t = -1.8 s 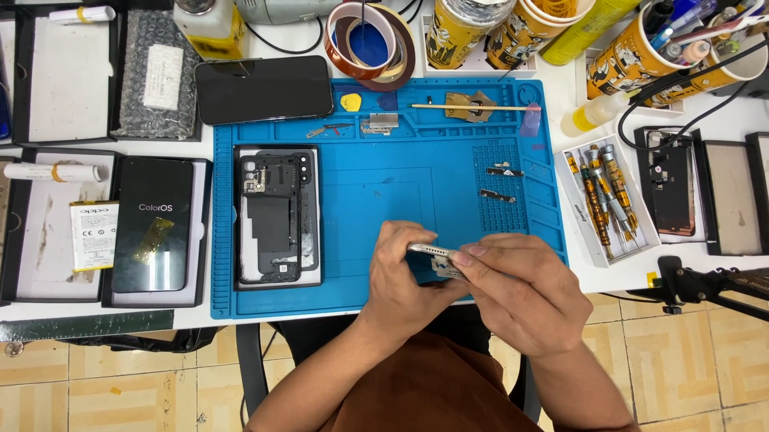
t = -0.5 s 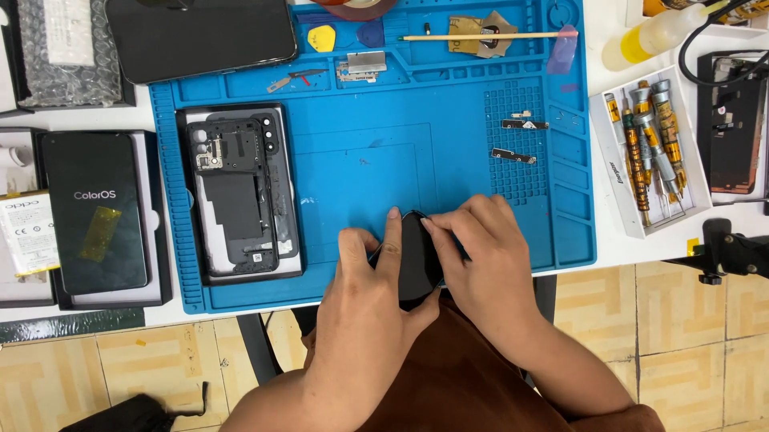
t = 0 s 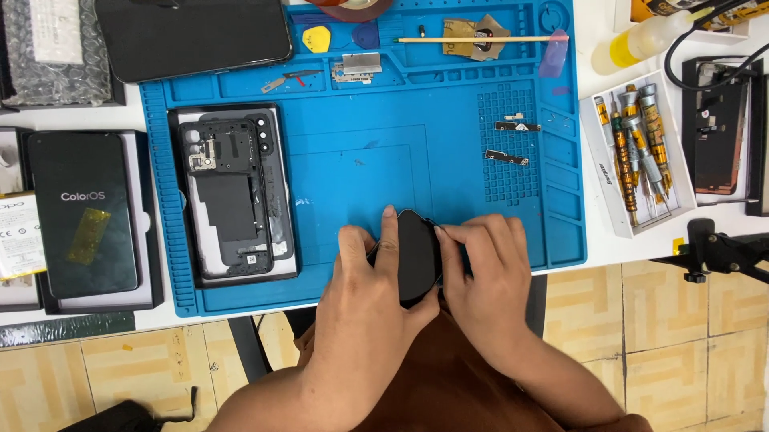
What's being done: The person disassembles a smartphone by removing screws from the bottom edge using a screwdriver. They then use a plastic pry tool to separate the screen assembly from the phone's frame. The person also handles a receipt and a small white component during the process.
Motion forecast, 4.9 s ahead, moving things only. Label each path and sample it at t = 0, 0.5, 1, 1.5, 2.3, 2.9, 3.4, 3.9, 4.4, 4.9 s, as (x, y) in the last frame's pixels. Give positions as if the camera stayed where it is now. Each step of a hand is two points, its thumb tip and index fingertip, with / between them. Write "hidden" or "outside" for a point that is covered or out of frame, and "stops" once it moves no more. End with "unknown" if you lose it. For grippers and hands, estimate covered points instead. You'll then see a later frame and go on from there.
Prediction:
black-screen smartphone with silver edges: (411, 257) (404, 259) (396, 247) (395, 241) stops
thin black pry tool: (435, 226) (495, 207) hidden hidden hidden hidden hidden hidden hidden hidden
left hand: (436, 284)/(387, 211) (430, 296)/(440, 221) (402, 286)/(383, 262) (400, 280)/(381, 255) (400, 283)/(381, 253) (398, 282)/(379, 254) (394, 283)/(376, 257) (394, 282)/(374, 257) (393, 281)/(375, 258) (398, 283)/(389, 250)
right hand: (447, 231)/(450, 237) (501, 213)/(501, 202) (437, 212)/(433, 206) stops

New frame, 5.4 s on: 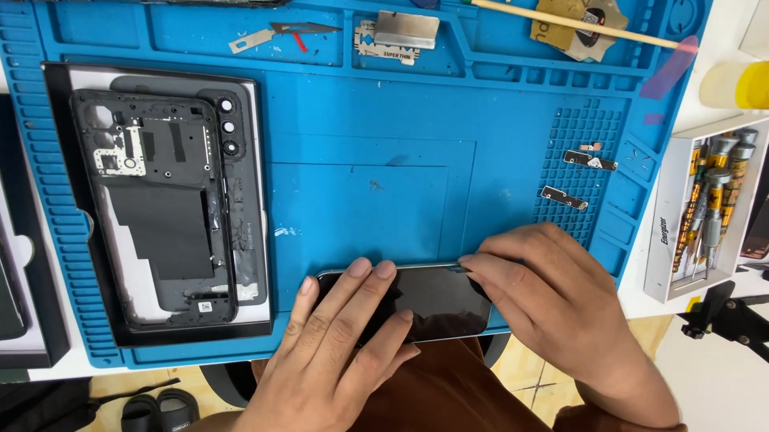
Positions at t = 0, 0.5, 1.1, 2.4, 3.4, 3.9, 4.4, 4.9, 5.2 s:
black-screen smartphone with silver edges: (402, 305) (404, 303) (404, 306) (402, 306) (400, 308) (396, 309) (393, 309) (408, 321) (414, 321)
left hand: (416, 358)/(409, 319) (417, 354)/(404, 321) (418, 349)/(397, 327) (417, 347)/(393, 332) (414, 351)/(391, 339) (412, 353)/(386, 338) (410, 351)/(383, 339) (421, 362)/(392, 350) (424, 368)/(404, 350)
right hand: (472, 275)/(467, 258) (472, 275)/(464, 260) (468, 281)/(462, 267) (457, 280)/(459, 259) (456, 278)/(452, 267) (460, 284)/(450, 272) (454, 290)/(445, 273) (458, 293)/(458, 289) (482, 291)/(471, 271)

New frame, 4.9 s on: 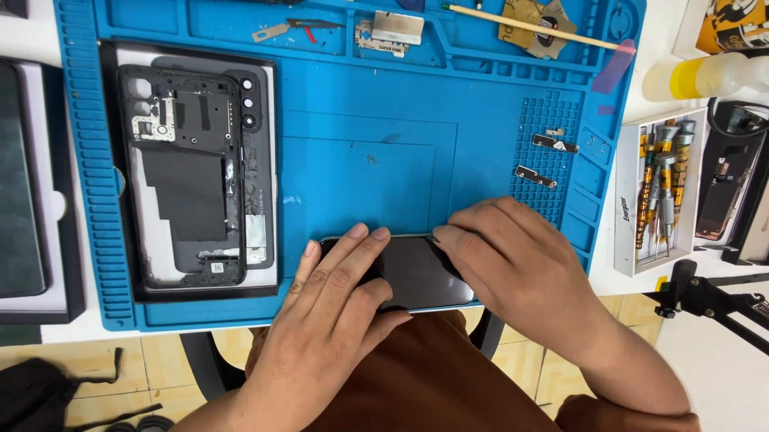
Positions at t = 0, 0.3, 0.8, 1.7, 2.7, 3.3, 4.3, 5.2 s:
left hand: (410, 311)/(384, 297) (413, 317)/(395, 296) (414, 304)/(390, 290) (413, 296)/(385, 291) (412, 291)/(381, 294) (412, 292)/(378, 294) (415, 305)/(383, 292) (417, 371)/(391, 366)
right hand: (440, 241)/(440, 236) (461, 238)/(451, 220) (457, 229)/(450, 214) (453, 225)/(445, 214) (451, 222)/(443, 212) (450, 217)/(440, 215) (450, 228)/(451, 217) (481, 288)/(473, 275)

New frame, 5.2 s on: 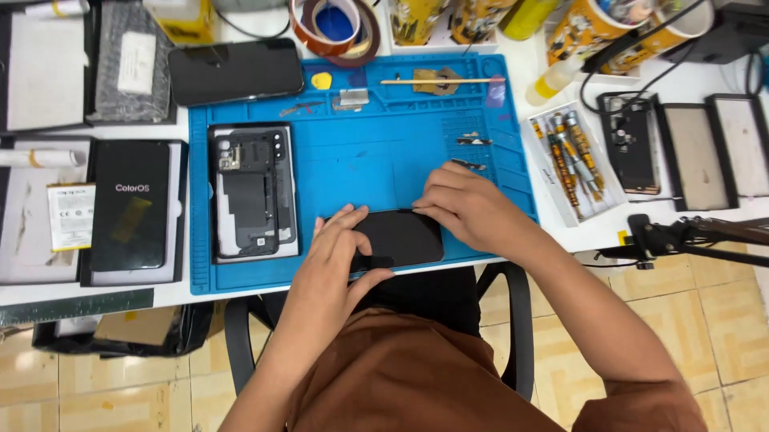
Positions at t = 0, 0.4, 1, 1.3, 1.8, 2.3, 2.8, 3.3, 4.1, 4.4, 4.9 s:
thin black pry tool: (413, 206) (414, 207) (414, 207) (414, 207) (414, 207) (414, 207) (413, 206) (413, 206) (407, 210) (404, 211) (377, 213)
needle-tip squeeze bottle with yellow band: (554, 80) (556, 77) (503, 234) (474, 251) (467, 243) (560, 76) (542, 74) stops
left hand: (389, 273)/(366, 260) (400, 286)/(374, 276) (385, 287)/(357, 275) (389, 283)/(365, 269) (389, 281)/(365, 267) (391, 282)/(375, 261) (380, 260)/(384, 224) (380, 256)/(385, 220) (375, 251)/(382, 218) (377, 252)/(380, 219) (376, 254)/(377, 222)
right hand: (419, 210)/(416, 209) (552, 87)/(602, 71) (493, 246)/(492, 227) (450, 263)/(457, 233) (449, 254)/(454, 222) (551, 82)/(579, 70) (410, 199)/(405, 184) (405, 194)/(404, 184) (399, 196)/(397, 187) (394, 197)/(392, 188) (367, 200)/(365, 193)

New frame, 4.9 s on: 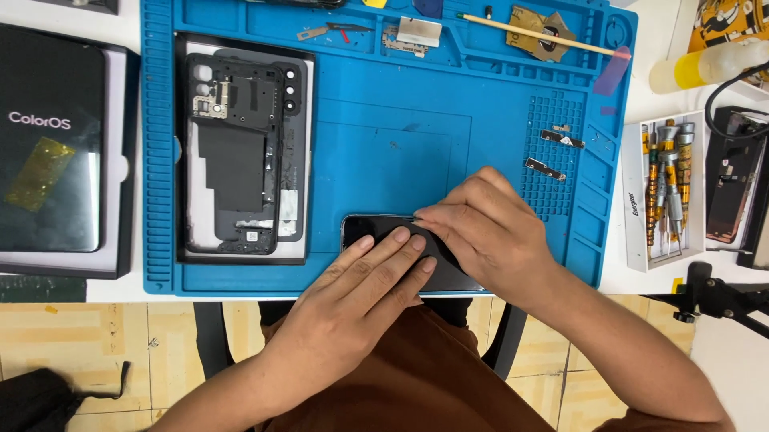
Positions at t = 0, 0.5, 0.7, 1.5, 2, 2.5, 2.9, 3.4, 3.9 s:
thin black pry tool: (417, 220) (404, 221) (405, 217) (391, 216) (388, 212) stops
needle-tip squeeze bottle with yellow band: (703, 66) (703, 66) (703, 66) (703, 66) (703, 66) (727, 68) (504, 285) (456, 270) (768, 92)
left hand: (418, 298)/(432, 261) (414, 302)/(428, 268) (395, 295)/(400, 268) (368, 288)/(394, 264) (380, 308)/(406, 276) (368, 329)/(423, 305) (320, 318)/(398, 302) (342, 313)/(392, 298) (387, 333)/(418, 307)
right hand: (422, 220)/(421, 211) (411, 222)/(406, 214) (413, 229)/(407, 216) (393, 218)/(391, 209) (390, 225)/(395, 211) (704, 66)/(764, 79) (483, 310)/(498, 258) (427, 290)/(447, 249) (731, 115)/outside

